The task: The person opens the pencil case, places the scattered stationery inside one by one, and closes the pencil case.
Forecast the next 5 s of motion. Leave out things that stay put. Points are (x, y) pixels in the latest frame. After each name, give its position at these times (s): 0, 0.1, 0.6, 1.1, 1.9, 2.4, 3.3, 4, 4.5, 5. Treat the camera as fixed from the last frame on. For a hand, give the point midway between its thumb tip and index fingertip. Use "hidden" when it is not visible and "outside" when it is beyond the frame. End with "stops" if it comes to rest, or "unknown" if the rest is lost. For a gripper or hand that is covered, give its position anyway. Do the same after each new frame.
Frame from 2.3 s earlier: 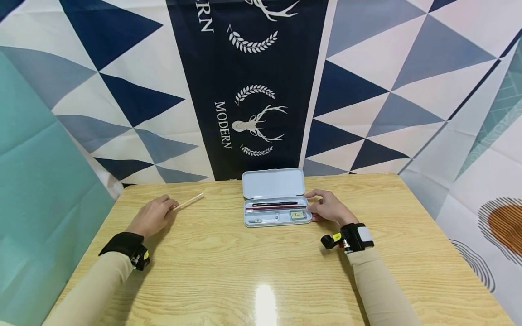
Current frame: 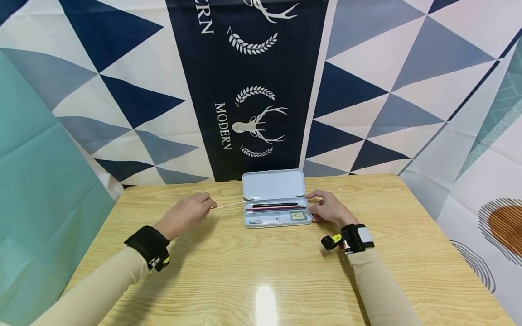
yellow wooden pencil: (223, 206) (226, 206) (236, 204) (247, 199) (273, 197) (276, 200) (277, 206) stops
left hand: (220, 209) (222, 208) (233, 206) (247, 202) (275, 196) (279, 201) (284, 206) (278, 201) (251, 199) (253, 201)

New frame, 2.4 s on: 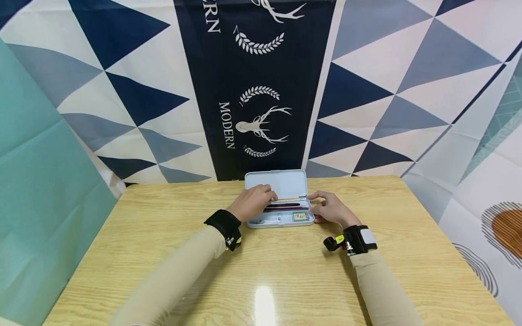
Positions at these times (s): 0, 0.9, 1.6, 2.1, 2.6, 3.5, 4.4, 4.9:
left hand: (282, 201) (287, 207) (280, 201) (254, 199) (255, 201) (262, 214) stops
right hand: (317, 205) (317, 204) (317, 204) (317, 204) (317, 205) (317, 204) (298, 169) (284, 170)

